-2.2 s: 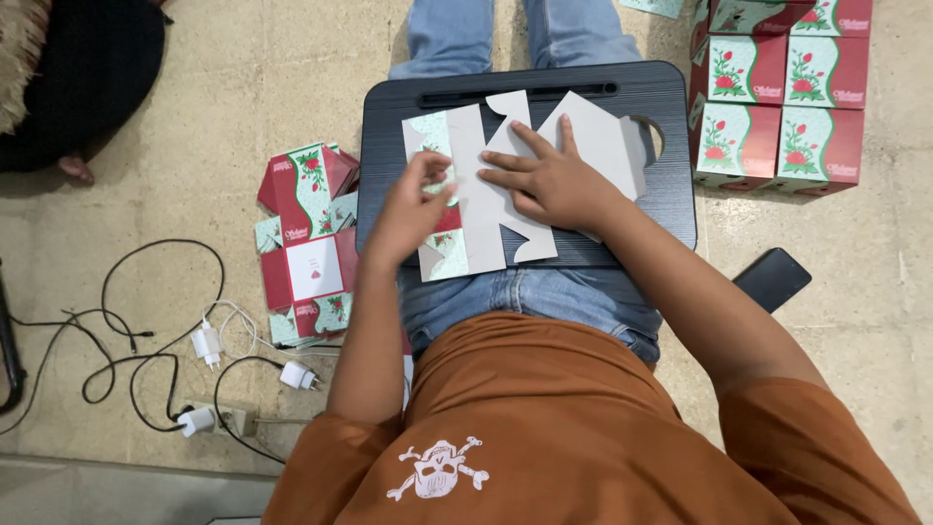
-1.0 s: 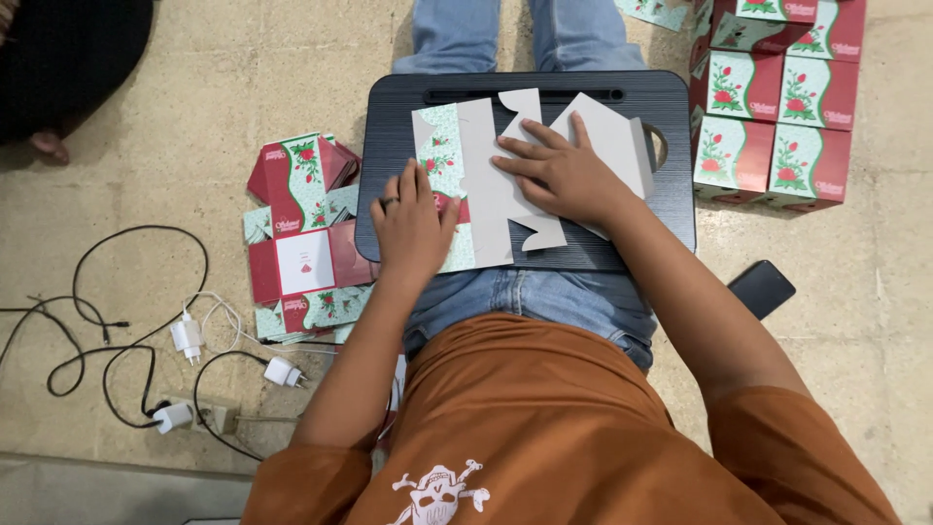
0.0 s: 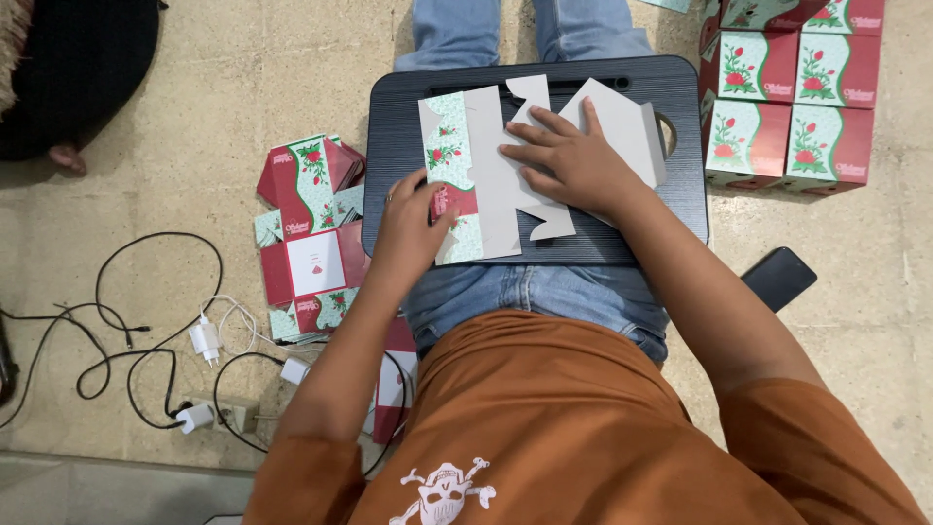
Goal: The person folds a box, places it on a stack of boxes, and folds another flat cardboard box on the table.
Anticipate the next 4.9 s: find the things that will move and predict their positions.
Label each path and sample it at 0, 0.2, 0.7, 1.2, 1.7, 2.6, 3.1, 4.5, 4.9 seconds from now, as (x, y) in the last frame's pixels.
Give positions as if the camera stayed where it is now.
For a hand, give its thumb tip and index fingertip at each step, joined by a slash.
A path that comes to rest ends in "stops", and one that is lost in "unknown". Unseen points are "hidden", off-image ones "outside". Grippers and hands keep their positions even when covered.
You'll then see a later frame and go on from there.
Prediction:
red and green floral cardboard box: (528, 166) (529, 167) (521, 168) (501, 156) (518, 156) (509, 157) (494, 155) (455, 120) (452, 118)
black lap desk: (535, 163) (535, 163) (535, 163) (535, 163) (535, 163) (535, 163) (532, 162) (511, 147) (516, 130)
left hand: (457, 215)/(438, 182) (469, 192)/(431, 135) (447, 171)/(434, 144) (450, 148)/(444, 82) (529, 152)/(519, 130) (479, 126)/(442, 88) (444, 111)/(357, 57) (405, 72)/(336, 23) (402, 65)/(341, 23)
right hand: (523, 172)/(503, 152) (523, 171)/(501, 146) (536, 174)/(522, 158) (531, 174)/(516, 158) (549, 148)/(543, 134) (531, 166)/(527, 143) (674, 117)/(722, 105) (675, 87)/(707, 65) (676, 53)/(718, 19)

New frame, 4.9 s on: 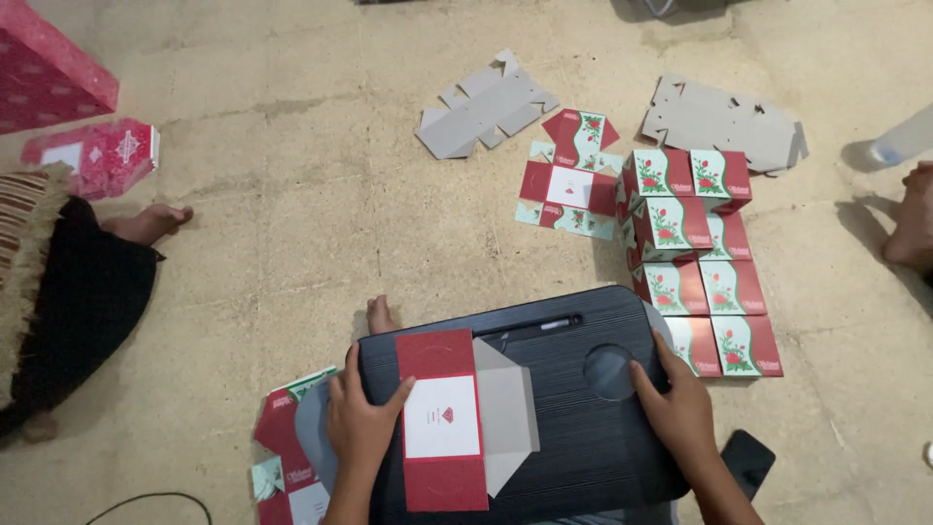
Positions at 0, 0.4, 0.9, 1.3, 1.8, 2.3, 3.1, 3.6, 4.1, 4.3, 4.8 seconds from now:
red and green floral cardboard box: (459, 419) (474, 459) outside outside (529, 497) (537, 479) (545, 464) (545, 455) (546, 464) (547, 462) (541, 442)
black lap desk: (513, 414) (531, 463) outside outside (580, 508) (571, 496) stops
left hand: (412, 382)/(354, 345) (427, 423)/(369, 381) (467, 497)/(396, 456) (472, 509)/(400, 467) (471, 471)/(466, 433) (520, 463)/(489, 424) (541, 514)/(510, 462) (522, 422)/(484, 384) (541, 522)/(506, 476) outside/(507, 486) (513, 419)/(487, 385)
right hand: (634, 367)/(654, 329) (653, 414)/(678, 379) (700, 472)/(720, 420) (704, 472)/(721, 425) (691, 444)/(698, 415) (670, 432)/(670, 426) (535, 419)/(531, 383) (537, 419)/(535, 384) (537, 420)/(535, 385) (538, 416)/(536, 383) (540, 404)/(539, 372)

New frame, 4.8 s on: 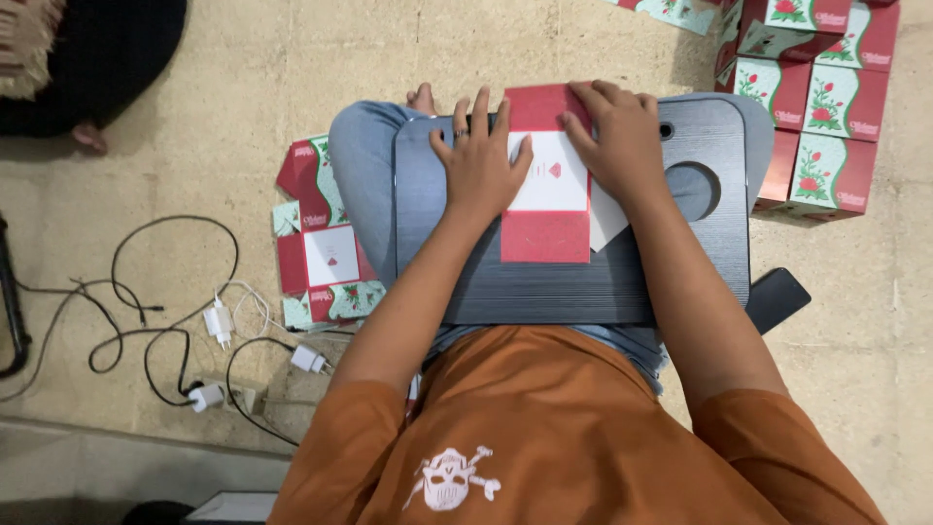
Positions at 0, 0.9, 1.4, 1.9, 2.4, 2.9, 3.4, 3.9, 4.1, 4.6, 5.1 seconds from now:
red and green floral cardboard box: (553, 174) (554, 173) (560, 183) (561, 183) (562, 188) (509, 195) (537, 151) (529, 161) (524, 167) (536, 173) (527, 168)
left hand: (527, 143)/(506, 102) (548, 196)/(516, 147) (555, 200)/(525, 144) (540, 221)/(509, 161) (586, 198)/(565, 103) (442, 184)/(401, 136) (497, 255)/(480, 223) (483, 250)/(504, 245) (513, 140)/(518, 126) (569, 127)/(556, 80) (556, 122)/(553, 95)
right hand: (561, 116)/(570, 87) (572, 117)/(592, 71) (588, 115)/(600, 70) (596, 113)/(598, 73) (598, 116)/(593, 84) (598, 121)/(586, 100) (566, 136)/(572, 115) (545, 139)/(553, 113) (542, 138)/(550, 113) (595, 92)/(597, 59) (609, 173)/(614, 149)

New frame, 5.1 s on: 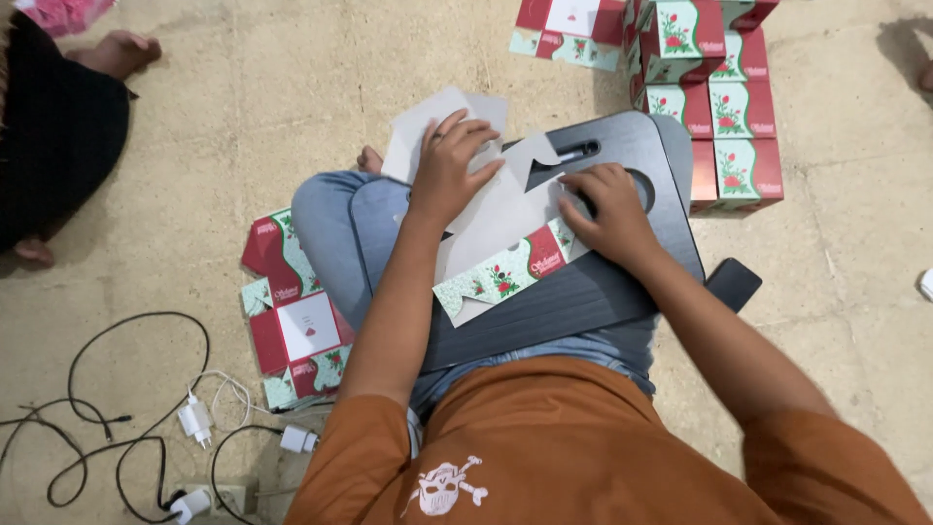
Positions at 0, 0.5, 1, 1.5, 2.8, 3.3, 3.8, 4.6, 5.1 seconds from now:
red and green floral cardboard box: (488, 207) (485, 200) (490, 190) (517, 168) (561, 137) (561, 160) (599, 214) (568, 183) (580, 186)
left hand: (506, 163)/(499, 140) (544, 252)/(556, 199) (559, 250)/(557, 214) (550, 240)/(581, 234) (544, 217)/(533, 207) (532, 256)/(494, 255) (528, 258)/(515, 244) (493, 210)/(494, 207) (517, 223)/(516, 220)
right hand: (562, 200)/(562, 178) (600, 171)/(595, 170) (603, 163)/(590, 163) (593, 172)/(604, 143) (597, 184)/(598, 179) (555, 223)/(555, 217) (542, 244)/(545, 240) (553, 214)/(547, 206) (537, 231)/(541, 223)

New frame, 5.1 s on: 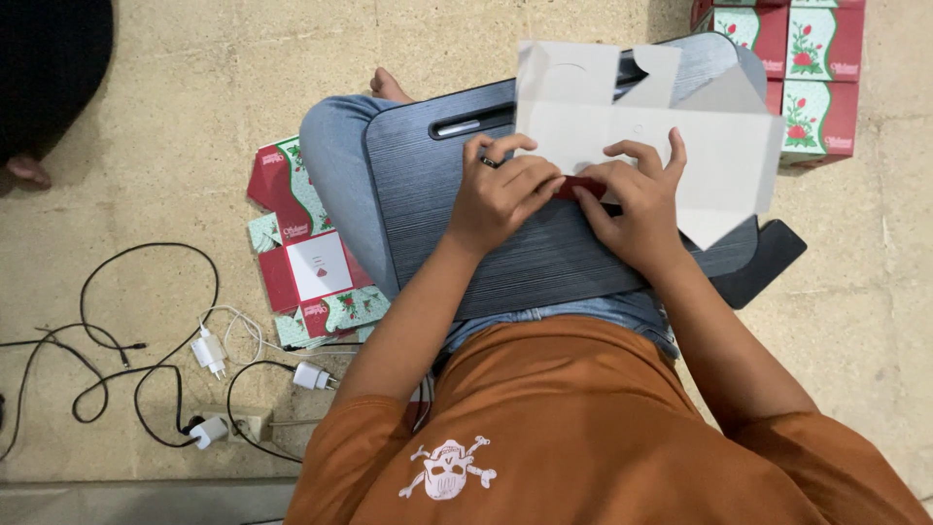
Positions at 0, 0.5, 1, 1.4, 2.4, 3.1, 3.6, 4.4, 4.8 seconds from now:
red and green floral cardboard box: (639, 134) (630, 135) (639, 135) (647, 128) (637, 100) (634, 107) (647, 105) (631, 100) (577, 142)
left hand: (560, 175)/(559, 171) (533, 171)/(530, 169) (562, 190)/(567, 178) (575, 203)/(588, 183) (567, 184)/(582, 176) (571, 177)/(580, 163) (580, 186)/(588, 170) (541, 203)/(552, 183) (376, 119)/(427, 90)
right hand: (579, 184)/(584, 176) (577, 203)/(571, 186) (584, 206)/(580, 195) (588, 200)/(589, 194) (664, 162)/(667, 152) (669, 169)/(656, 168) (645, 175)/(636, 169) (589, 208)/(591, 183) (610, 175)/(603, 134)

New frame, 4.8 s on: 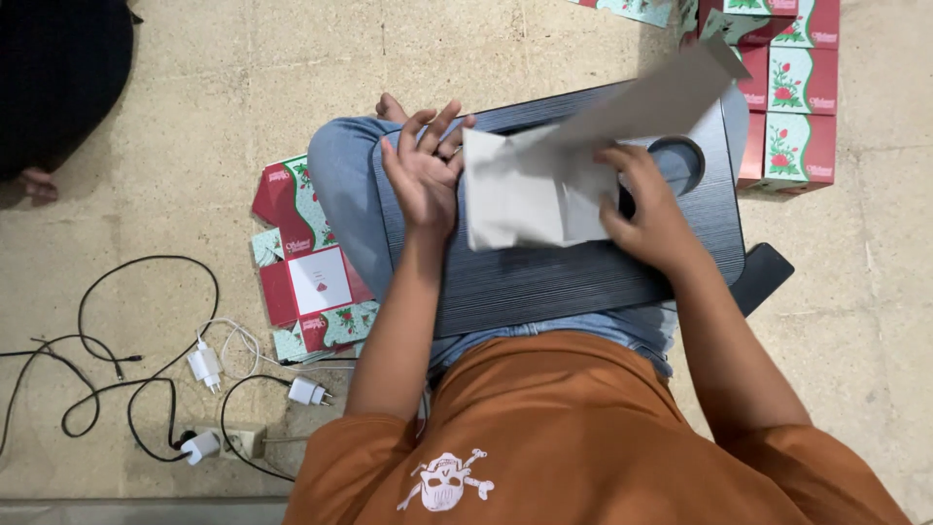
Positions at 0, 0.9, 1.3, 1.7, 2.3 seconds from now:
red and green floral cardboard box: (571, 163) (566, 159) (576, 154) (550, 174) (581, 140)
left hand: (384, 139)/(432, 113) (566, 239)/(533, 136) (551, 227)/(537, 144) (494, 168)/(449, 112) (523, 184)/(520, 138)
right hand: (603, 195)/(595, 157) (569, 139)/(572, 121) (559, 173)/(568, 140) (581, 237)/(581, 214) (615, 199)/(602, 198)

